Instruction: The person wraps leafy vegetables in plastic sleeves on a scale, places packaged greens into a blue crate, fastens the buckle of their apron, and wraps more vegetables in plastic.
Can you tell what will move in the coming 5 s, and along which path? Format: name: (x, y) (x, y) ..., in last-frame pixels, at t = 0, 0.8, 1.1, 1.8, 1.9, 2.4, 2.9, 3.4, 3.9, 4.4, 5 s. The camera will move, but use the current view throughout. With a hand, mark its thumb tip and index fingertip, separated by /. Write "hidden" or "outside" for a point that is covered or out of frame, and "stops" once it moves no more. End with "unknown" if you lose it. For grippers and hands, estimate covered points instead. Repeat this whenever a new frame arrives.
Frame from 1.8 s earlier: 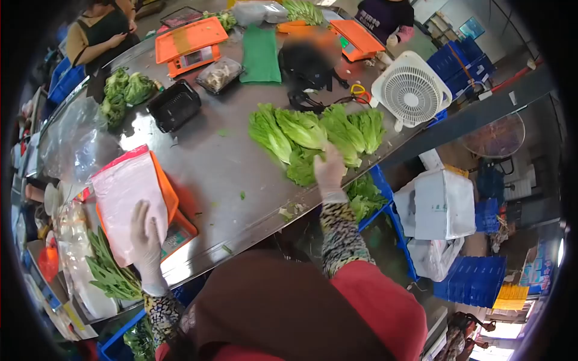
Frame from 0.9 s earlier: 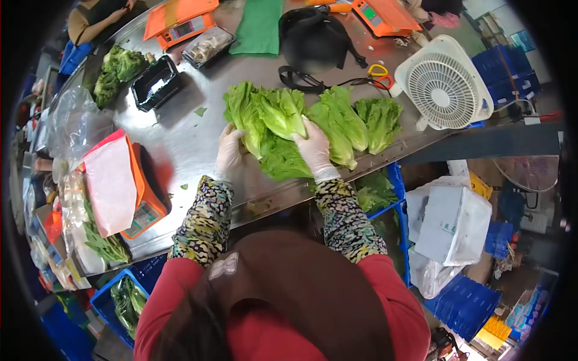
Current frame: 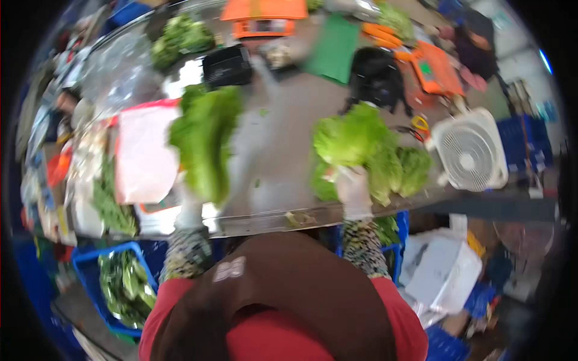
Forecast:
slender romaine lettuce head: (207, 140) (134, 148) (156, 157) (147, 163) stops
pale broad romaine lettuce head: (350, 137) (333, 141) (333, 141) (333, 141) (333, 141) (330, 143) (327, 145) (348, 143) (191, 148) (120, 164) (121, 166)
leafy green romaine lettuce head: (323, 180) (323, 180) (323, 180) (336, 183) (338, 189) (256, 158) (226, 170) (280, 178) (236, 189) stops
left hand: (196, 164)/(212, 150) (136, 165)/(119, 151) (190, 156)/(174, 135) (272, 199)/(276, 177) (276, 204)/(280, 184) (249, 216)/(251, 179) (221, 197)/(217, 176) (276, 186)/(251, 159) (178, 172)/(177, 144) (115, 162)/(121, 145) (118, 160)/(122, 153)
right hand: (341, 166)/(338, 155) (409, 241)/(414, 242) (384, 201)/(396, 191) (358, 210)/(368, 192) (362, 209)/(370, 195) (310, 197)/(295, 195) (318, 179)/(338, 160) (358, 157)/(352, 157) (226, 187)/(223, 176) (195, 197)/(191, 188) (83, 250)/(69, 231)

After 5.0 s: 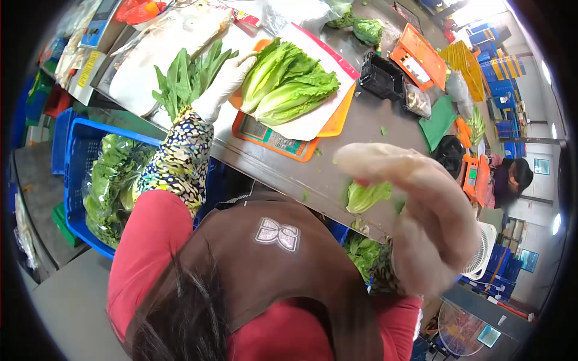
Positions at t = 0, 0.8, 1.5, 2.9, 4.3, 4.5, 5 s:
slender romaine lettuce head: (296, 98) (296, 98) (281, 114) (329, 145) (403, 184) (399, 198) (376, 195)
pale broad romaine lettuce head: (271, 72) (301, 64) (261, 80) (325, 131) (441, 192) (445, 209) (430, 193)
red and orange wrapping sheet with white back: (305, 88) (312, 80) (295, 122) (329, 165) (393, 212) (393, 226) (373, 218)
clear plastic sleeve bag: hidden hidden hidden hidden (382, 93) (324, 91) (313, 101)
left hand: (253, 60)/(259, 56) (294, 147)/(312, 132) (276, 152)/(279, 141) (198, 68)/(200, 64) outside (292, 0)/(288, 1) outside
right hand: (396, 205)/(398, 149) (269, 184)/(259, 162) (247, 74)/(256, 70) (335, 177)/(335, 137) (402, 214)/(406, 184) (401, 234)/(405, 203) (379, 231)/(390, 195)

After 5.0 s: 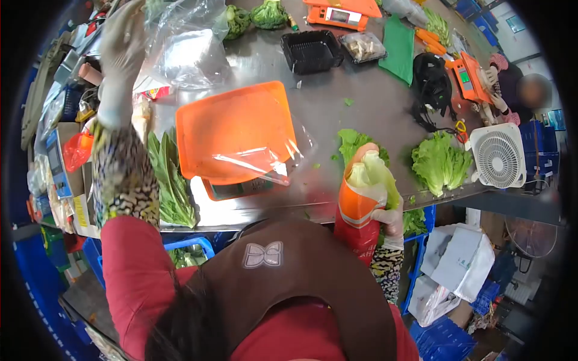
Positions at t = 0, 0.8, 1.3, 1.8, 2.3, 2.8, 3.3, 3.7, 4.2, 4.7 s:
slender romaine lettuce head: (363, 176) (361, 185) (332, 189) (332, 185) (326, 184) (327, 188) (292, 170) (309, 163) (321, 168) (325, 169)
pale broad romaine lettuce head: (380, 176) (380, 185) (356, 186) (356, 183) (350, 182) (350, 185) (313, 166) (326, 161) (330, 161) (331, 163)
red and orange wrapping sheet with white back: (359, 209) (364, 216) (345, 219) (343, 217) (337, 215) (339, 216) (310, 206) (320, 199) (324, 204) (332, 214)
clear plastic sleeve bag: (253, 140) (257, 129) (253, 134) (249, 132) (248, 132) (257, 132) (275, 129) (260, 132) (269, 135) (265, 151)
left hand: (150, 20)/(150, 5) (265, 136)/(259, 127) (260, 154)/(260, 150) (262, 161)/(258, 160) (261, 158)/(262, 157) (266, 153)/(265, 150) (280, 157)/(281, 160) (262, 151)/(261, 151) (298, 182)/(300, 176) (325, 187)/(328, 177)
right hand: (374, 216)/(375, 169) (374, 225)/(380, 175) (354, 226)/(362, 170) (351, 221)/(361, 167) (346, 221)/(355, 166) (349, 223)/(357, 168) (317, 197)/(301, 162) (322, 191)/(324, 148) (321, 189)/(358, 134) (322, 181)/(356, 129)

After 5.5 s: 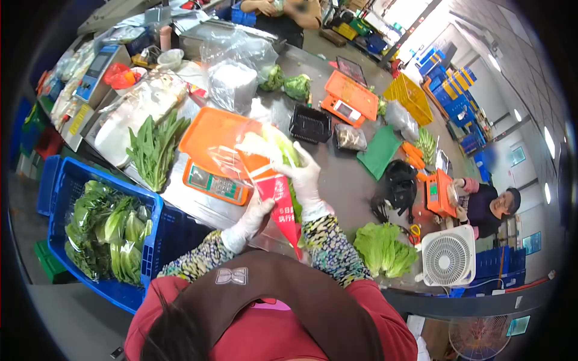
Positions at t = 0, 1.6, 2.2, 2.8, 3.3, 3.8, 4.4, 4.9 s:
slender romaine lettuce head: (269, 153) (210, 184) (247, 223) (258, 227) (256, 220) (255, 212) (256, 215) (265, 208)
pale broad romaine lettuce head: (283, 152) (222, 179) (264, 220) (271, 226) (269, 218) (268, 211) (270, 213) (273, 206)
red and orange wrapping sheet with white back: (274, 185) (205, 202) (220, 229) (238, 235) (234, 228) (387, 150) (336, 183) (336, 183)
clear plastic sleeve bag: (257, 167) (210, 179) (245, 215) (255, 222) (244, 206) (267, 209) (260, 203) (265, 190)
left hand: (272, 199)/(274, 179) (216, 199)/(212, 170) (247, 208)/(251, 203) (259, 200)/(263, 200) (257, 184)/(261, 188) (249, 169)/(251, 173) (238, 166)/(240, 156) (247, 141)/(241, 117)
right hand: (275, 165)/(291, 144) (287, 181)/(285, 189) (345, 222)/(344, 228) (341, 217)/(338, 210) (287, 253)/(292, 247) (482, 159)/(485, 152) (340, 204)/(341, 174) (325, 192)/(325, 186)

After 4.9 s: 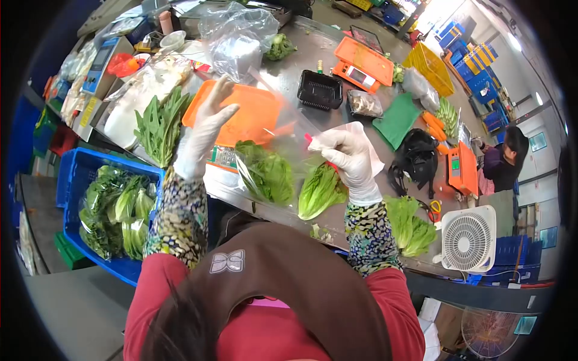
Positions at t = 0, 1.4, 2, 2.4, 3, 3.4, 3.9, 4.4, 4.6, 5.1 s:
slender romaine lettuce head: (266, 176) (234, 116) stops
pale broad romaine lettuce head: (274, 173) (246, 114) stops
clear plastic sleeve bag: (268, 158) (247, 138) (247, 138) (251, 146) (250, 146) (239, 147) (232, 153) (232, 150) stops
left hand: (235, 104)/(229, 81) (180, 185)/(185, 181) (199, 181)/(210, 188) (204, 180)/(213, 194) (206, 187)/(204, 194) (189, 181)/(200, 190) (195, 190)/(198, 196) (198, 189)/(200, 196) (188, 183)/(192, 191) (178, 169)/(178, 139)
right hand: (320, 154)/(320, 147) (302, 170)/(298, 159) (291, 195)/(290, 182) (293, 201)/(295, 186) (286, 181)/(286, 181) (277, 182)/(279, 181) (223, 197)/(218, 188) (203, 213)/(206, 212) (261, 254)/(267, 253) (297, 211)/(301, 186)

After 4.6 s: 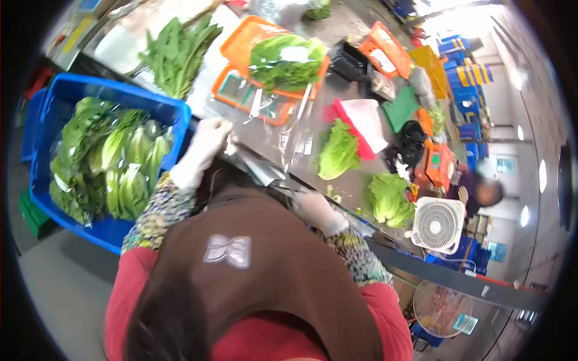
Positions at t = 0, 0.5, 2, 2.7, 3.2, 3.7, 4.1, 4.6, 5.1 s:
slender romaine lettuce head: (286, 64) (286, 64) (286, 64) (286, 71) (293, 77) (258, 95) (89, 192) (118, 186) hidden
pale broad romaine lettuce head: (299, 65) (299, 65) (299, 65) (299, 80) (309, 81) (291, 100) (102, 181) (132, 184) hidden
clear plastic sleeve bag: (278, 99) (290, 96) (289, 68) (296, 74) (305, 79) (267, 107) (82, 207) (117, 184) (140, 176)
left hand: (231, 125)/(234, 134) (218, 105)/(237, 69) (259, 30)/(254, 37) (265, 43)/(256, 45) (292, 59)/(295, 55) (239, 106)/(243, 69) (93, 226)/(75, 190) (129, 175)/(118, 168) (190, 151)/(189, 139)
right hand: (294, 211)/(299, 210) (346, 173)/(360, 152) (330, 70)/(328, 80) (316, 74)/(335, 65) (322, 76)/(332, 68) (324, 89)/(303, 73) (231, 79)/(211, 74) (284, 139)/(275, 137) (325, 237)/(322, 232)

